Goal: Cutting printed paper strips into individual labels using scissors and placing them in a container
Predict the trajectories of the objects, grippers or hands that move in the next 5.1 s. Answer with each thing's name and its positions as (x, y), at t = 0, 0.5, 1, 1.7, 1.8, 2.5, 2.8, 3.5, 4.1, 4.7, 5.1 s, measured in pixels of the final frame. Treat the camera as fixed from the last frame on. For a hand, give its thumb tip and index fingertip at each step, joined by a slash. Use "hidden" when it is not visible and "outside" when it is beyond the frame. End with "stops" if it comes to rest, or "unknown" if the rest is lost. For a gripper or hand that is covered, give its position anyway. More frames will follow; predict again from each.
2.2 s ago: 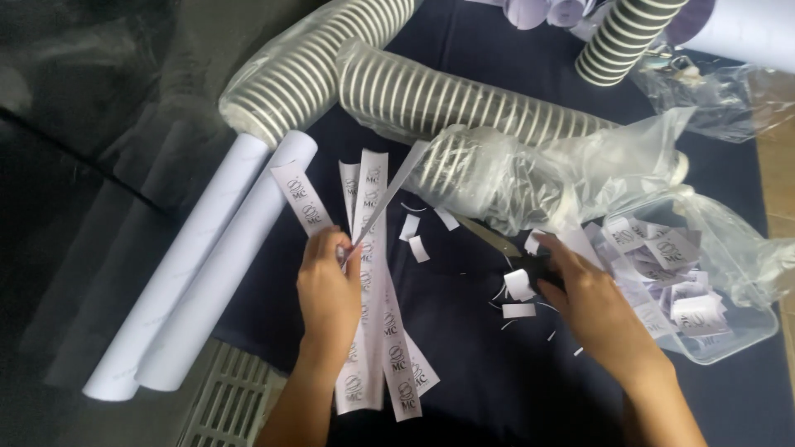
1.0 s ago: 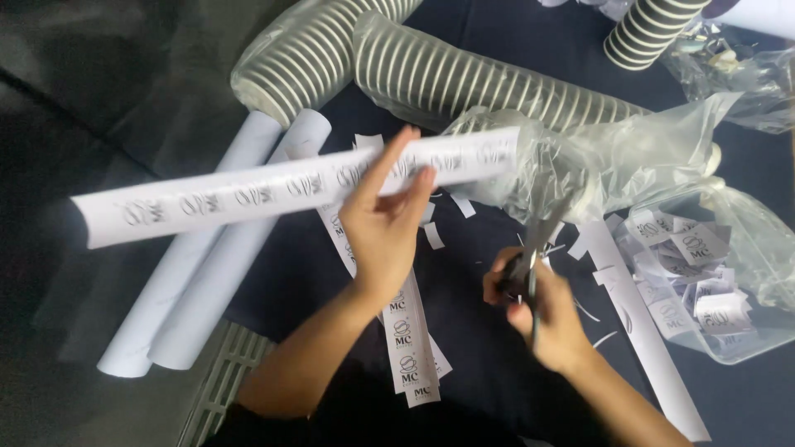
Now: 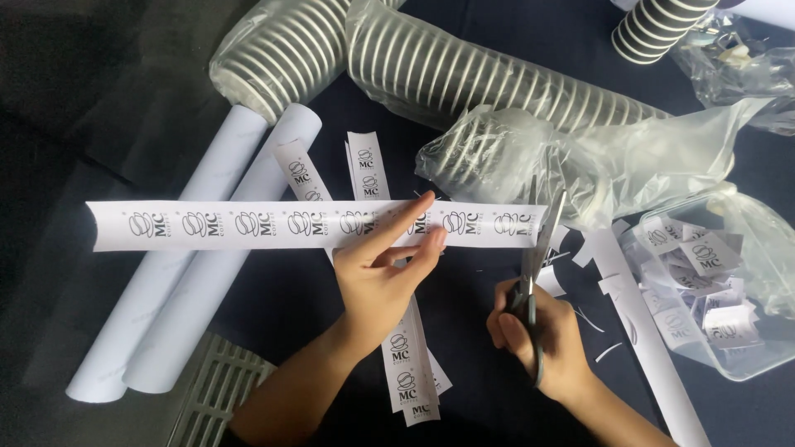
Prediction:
black-handled scissors: (529, 276) (523, 277) (525, 272) (505, 292) (493, 302) (502, 292) (501, 292) (500, 283) (483, 308) (492, 301) (489, 299)
paper strip with MC logos: (317, 225) (309, 229) (306, 229) (292, 231) (295, 229) (336, 242) (333, 244) (327, 244) (333, 237) (353, 253) (352, 254)
left hand: (443, 237)/(426, 199) (441, 240)/(424, 201) (441, 240)/(421, 200) (427, 224)/(404, 190) (431, 226)/(410, 190) (464, 253)/(449, 215) (463, 254)/(447, 216) (463, 252)/(445, 214) (463, 247)/(452, 221) (480, 263)/(465, 232) (481, 262)/(467, 233)
right hand: (501, 314)/(498, 315) (499, 310)/(497, 317) (497, 306)/(498, 314) (472, 325)/(476, 332) (465, 339)/(469, 344) (471, 325)/(478, 338) (472, 321)/(478, 336) (469, 311)/(471, 331) (457, 343)/(462, 350) (461, 334)/(470, 345) (461, 330)/(469, 345)

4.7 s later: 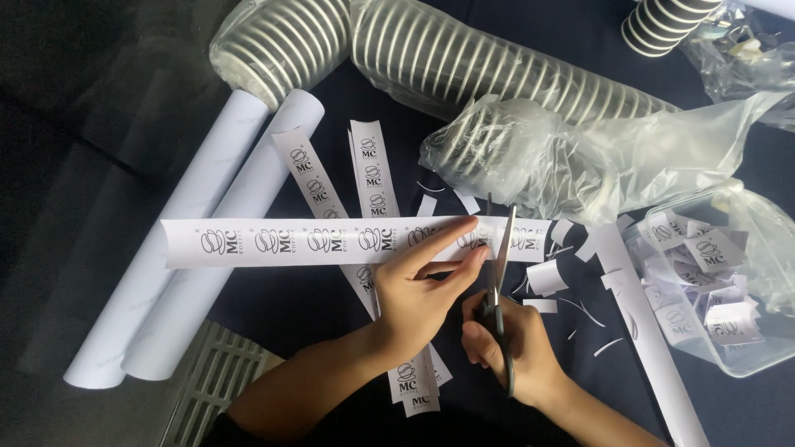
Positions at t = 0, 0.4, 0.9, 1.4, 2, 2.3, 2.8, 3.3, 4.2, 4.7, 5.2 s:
paper strip with MC logos: (356, 241) (355, 243) (356, 240) (339, 238) (358, 222) (374, 225) (382, 233) (382, 233) (348, 231) (394, 225) (407, 232)
left hand: (484, 254)/(470, 221) (486, 252)/(472, 222) (484, 252)/(472, 220) (456, 238)/(465, 208) (455, 227)/(447, 194) (471, 240)/(463, 206) (481, 250)/(472, 214) (479, 249)/(473, 215) (441, 227)/(451, 191) (464, 231)/(468, 209) (478, 241)/(477, 218)

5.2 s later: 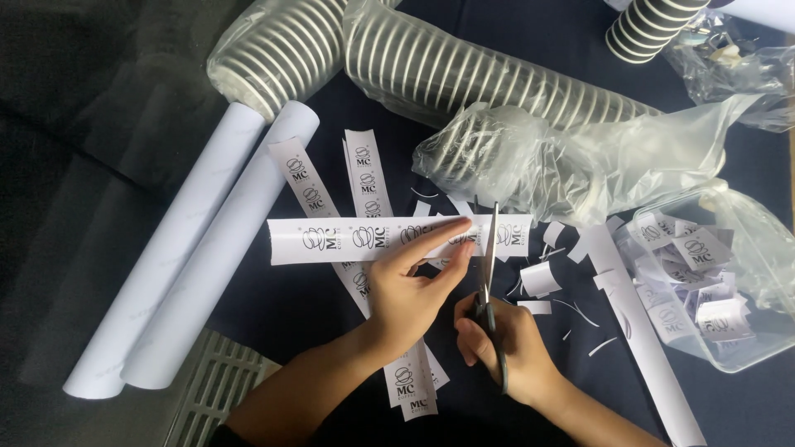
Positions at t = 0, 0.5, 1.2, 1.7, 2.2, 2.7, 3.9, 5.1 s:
paper strip with MC logos: (400, 237) (402, 239) (376, 235) (422, 227) (428, 238) (428, 239) (427, 227) (452, 238)
left hand: (469, 244)/(468, 222) (470, 245)/(469, 223) (441, 236)/(456, 204) (463, 241)/(464, 220) (472, 248)/(465, 224) (472, 248)/(464, 227) (455, 235)/(454, 208) (474, 248)/(465, 219)

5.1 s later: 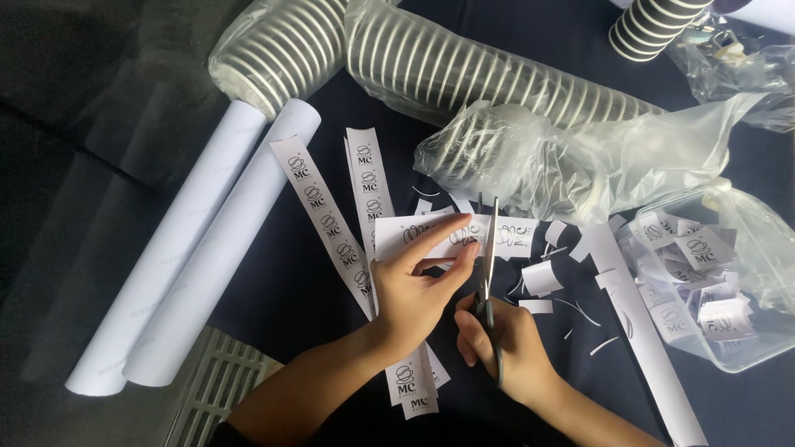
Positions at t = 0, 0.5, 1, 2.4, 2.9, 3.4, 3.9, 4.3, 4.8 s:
black-handled scissors: (484, 286) (485, 281) (484, 294) (486, 290) (484, 286) (486, 280) (500, 263) (519, 256) (532, 254)
paper strip with MC logos: (453, 236) (434, 235) (421, 221) (478, 238) (477, 237) (455, 235) (454, 243) (477, 275) (480, 263)
left hand: (475, 246)/(467, 217) (473, 247)/(466, 217) (429, 232)/(453, 194) (477, 245)/(468, 222) (473, 243)/(465, 220) (468, 239)/(464, 217) (466, 239)/(473, 236) (483, 274)/(494, 237) (477, 264)/(491, 261)
right hand: (458, 314)/(459, 331) (457, 311)/(458, 330) (460, 324)/(448, 317) (459, 323)/(457, 328) (457, 316)/(460, 333) (454, 311)/(456, 328) (468, 298)/(460, 292) (485, 286)/(490, 313) (498, 277)/(492, 285)

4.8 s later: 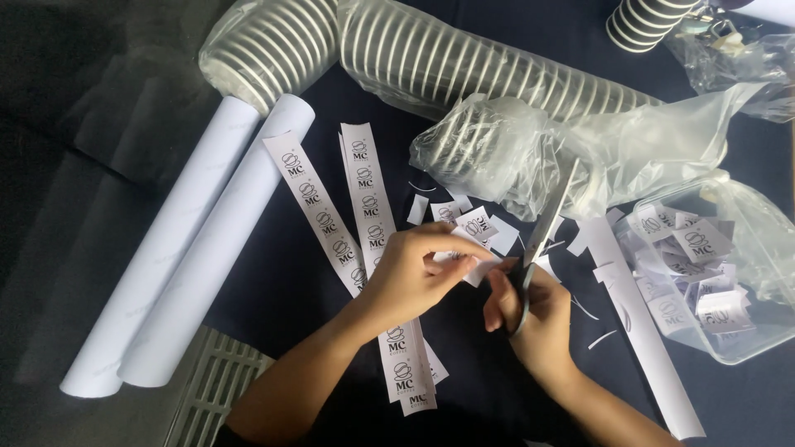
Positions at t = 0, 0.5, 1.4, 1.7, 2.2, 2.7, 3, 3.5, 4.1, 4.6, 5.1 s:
black-handled scissors: (532, 248) (485, 282) (483, 282) (483, 282) (484, 280) (484, 275) (483, 273) (529, 236) (502, 227) (495, 230) (520, 248)
paper strip with MC logos: (478, 258) (462, 218) (468, 230) (468, 230) (468, 230) (464, 229) (457, 228) (450, 223) hidden hidden hidden
bunch of cut MC labels: (467, 228) (467, 228) (467, 228) (467, 228) (467, 228) (467, 228) (467, 228) (467, 228) (475, 256) (480, 261) (450, 241)
left hand: (476, 259)/(489, 256) (452, 227)/(446, 210) (461, 234)/(462, 217) (460, 234)/(462, 215) (461, 235)/(462, 217) (460, 234)/(460, 214) (459, 232)/(460, 213) (449, 221)/(452, 207) (459, 265)/(459, 235) (475, 258)/(470, 234) (442, 236)/(439, 202)
right hand: (497, 272)/(491, 281) (458, 318)/(456, 318) (456, 316)/(453, 319) (455, 315)/(453, 322) (454, 310)/(457, 325) (455, 306)/(457, 317) (453, 306)/(455, 321) (514, 275)/(497, 254) (485, 260)/(501, 237) (490, 261)/(501, 241) (535, 289)/(486, 275)

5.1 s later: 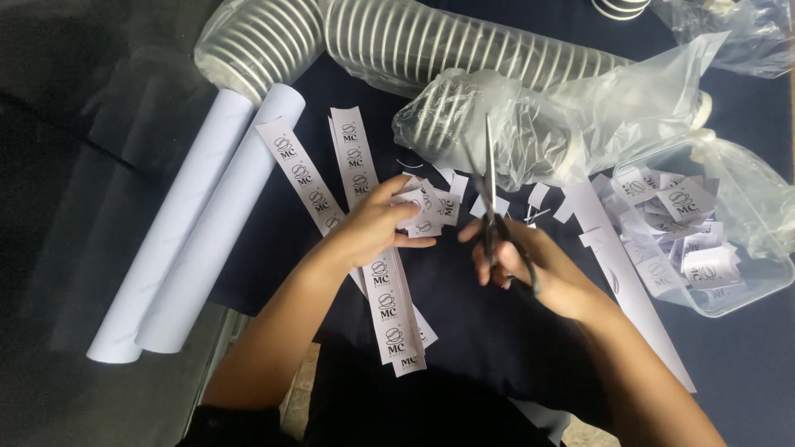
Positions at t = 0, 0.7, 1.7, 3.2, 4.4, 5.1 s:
black-handled scissors: (489, 209) (489, 220) (467, 290) (625, 241) (605, 226) (496, 232)
bunch of cut MC labels: (426, 207) (421, 204) (425, 234) (691, 204) (675, 207) (675, 207)
paper strip with MC logos: (371, 233) (371, 233) (371, 233) (371, 233) (371, 233) (400, 200)
left hand: (423, 207)/(422, 177) (421, 203)/(423, 174) (425, 232)/(438, 203) (663, 195)/(719, 175) (475, 211)/(485, 188) (436, 237)/(436, 231)
right hand: (499, 242)/(463, 240) (508, 237)/(492, 269) (508, 340)/(468, 337) (619, 289)/(580, 268) (557, 276)/(554, 254) (467, 298)/(484, 265)

